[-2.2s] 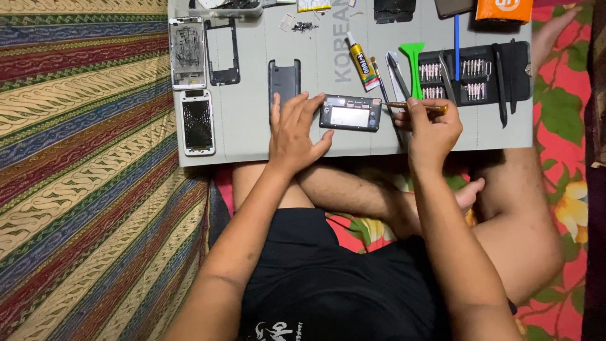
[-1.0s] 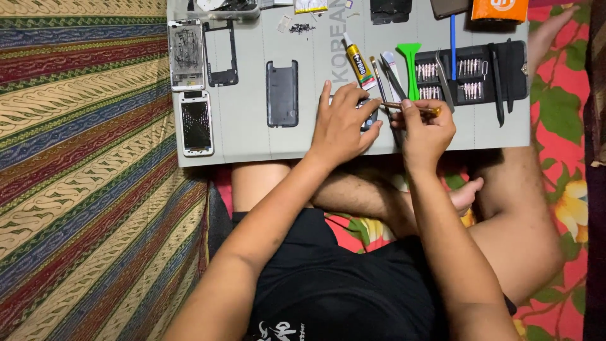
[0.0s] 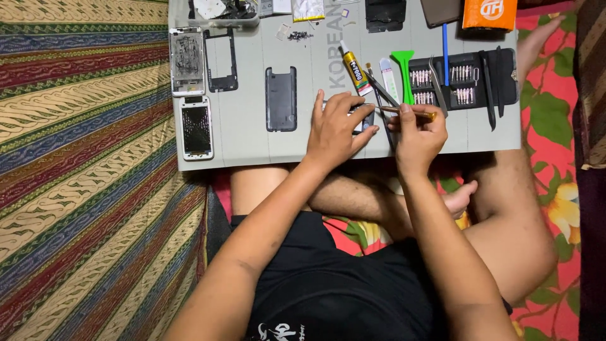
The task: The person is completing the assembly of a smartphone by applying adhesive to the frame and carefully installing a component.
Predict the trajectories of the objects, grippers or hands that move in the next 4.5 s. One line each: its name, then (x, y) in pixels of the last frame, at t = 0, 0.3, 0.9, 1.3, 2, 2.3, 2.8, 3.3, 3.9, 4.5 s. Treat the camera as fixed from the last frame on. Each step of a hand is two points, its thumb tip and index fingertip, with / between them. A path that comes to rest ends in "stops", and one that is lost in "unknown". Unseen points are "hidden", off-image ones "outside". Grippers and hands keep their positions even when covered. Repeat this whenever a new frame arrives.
gold precision screwdriver: (407, 112) (406, 112) (404, 114) (396, 109) (414, 100) (408, 106) (402, 108) (398, 109) (384, 101) (379, 102)
right hand: (407, 105)/(412, 110) (406, 105)/(410, 111) (399, 107)/(407, 113) (386, 104)/(395, 108) (406, 97)/(415, 98) (399, 103)/(407, 104) (397, 102)/(404, 106) (395, 102)/(402, 107) (385, 100)/(393, 93) (386, 98)/(389, 93)

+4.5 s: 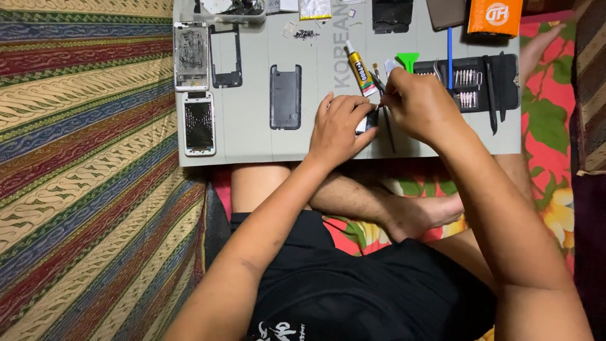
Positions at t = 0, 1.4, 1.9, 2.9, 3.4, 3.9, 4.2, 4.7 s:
gold precision screwdriver: (383, 101) (380, 97) (380, 99) (382, 99) (380, 100) (382, 99) (387, 88) (385, 94)
left hand: (376, 129)/(373, 107) (371, 128)/(368, 104) (368, 128)/(369, 106) (374, 137)/(370, 105) (369, 138)/(371, 105) (366, 135)/(370, 92) (364, 132)/(366, 85) (328, 136)/(312, 86)
right hand: (390, 97)/(394, 92) (384, 89)/(401, 80) (374, 81)/(403, 89) (384, 92)/(403, 89) (380, 93)/(402, 95) (384, 94)/(406, 98) (381, 97)/(396, 76) (388, 98)/(389, 92)

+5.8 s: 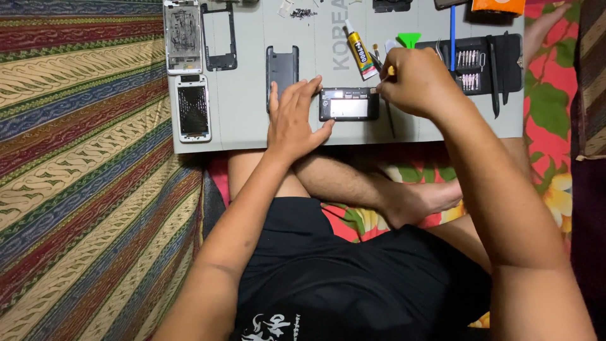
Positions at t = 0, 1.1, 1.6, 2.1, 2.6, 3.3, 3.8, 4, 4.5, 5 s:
gold precision screwdriver: (386, 77) (402, 109) (393, 110) (396, 109) (424, 107) (401, 127) (408, 127) (409, 128) (424, 119) (421, 115)
right hand: (386, 89)/(391, 79) (395, 105)/(400, 108) (389, 112)/(391, 109) (393, 114)/(397, 103) (415, 105)/(419, 103) (392, 123)/(394, 123) (403, 120)/(400, 122) (405, 123)/(401, 122) (410, 117)/(423, 110) (407, 114)/(414, 104)

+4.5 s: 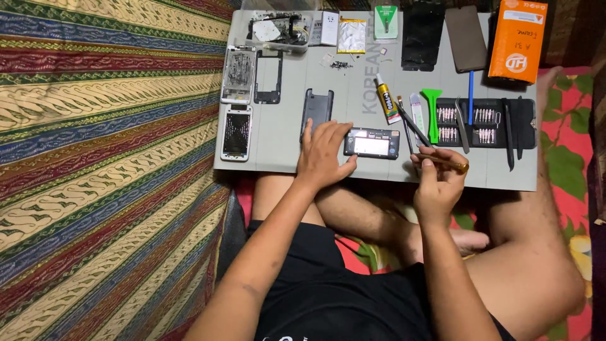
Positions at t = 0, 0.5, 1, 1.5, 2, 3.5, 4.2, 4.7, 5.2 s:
gold precision screwdriver: (441, 161) (438, 157) (444, 148) (418, 146) (418, 147) (414, 152) hidden hidden hidden
left hand: (355, 157)/(352, 124) (358, 156)/(352, 123) (361, 156)/(353, 124) (359, 156)/(352, 126) (359, 156)/(351, 127) (413, 153)/(423, 143) (390, 157)/(395, 127) (393, 156)/(392, 130) (392, 156)/(392, 131)
right hand: (429, 158)/(440, 153) (425, 155)/(433, 148) (426, 147)/(444, 136) (405, 143)/(412, 145) (407, 145)/(412, 146) (413, 160)/(413, 159) (410, 148)/(417, 141) (407, 146)/(409, 136) (409, 146)/(408, 139)

